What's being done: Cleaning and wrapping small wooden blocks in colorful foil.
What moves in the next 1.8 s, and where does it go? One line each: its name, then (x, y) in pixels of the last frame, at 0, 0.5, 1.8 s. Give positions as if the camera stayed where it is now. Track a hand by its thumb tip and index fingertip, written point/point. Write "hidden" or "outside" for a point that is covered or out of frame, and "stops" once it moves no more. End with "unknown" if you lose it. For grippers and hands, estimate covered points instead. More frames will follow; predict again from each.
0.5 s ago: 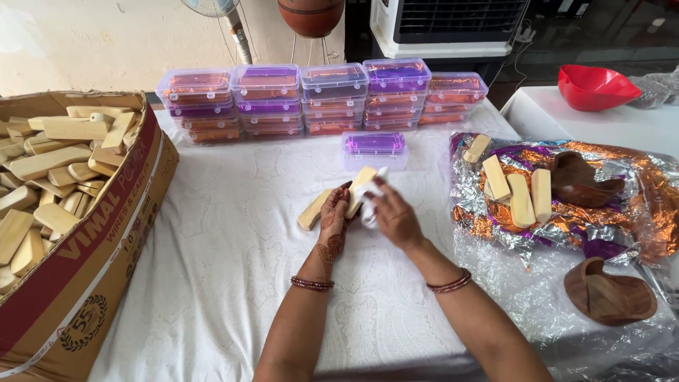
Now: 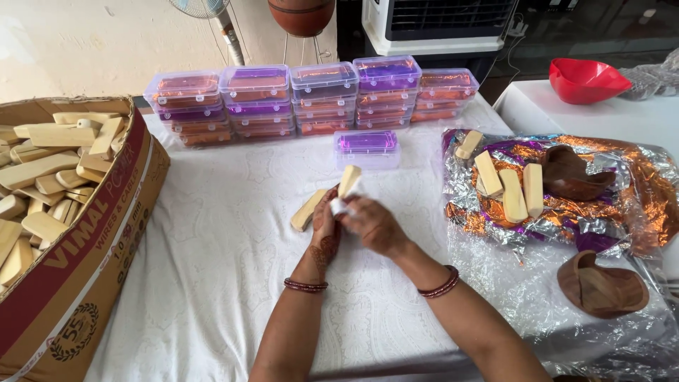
left hand: (336, 199)/(342, 189) (325, 190)/(346, 195) (322, 192)/(337, 185)

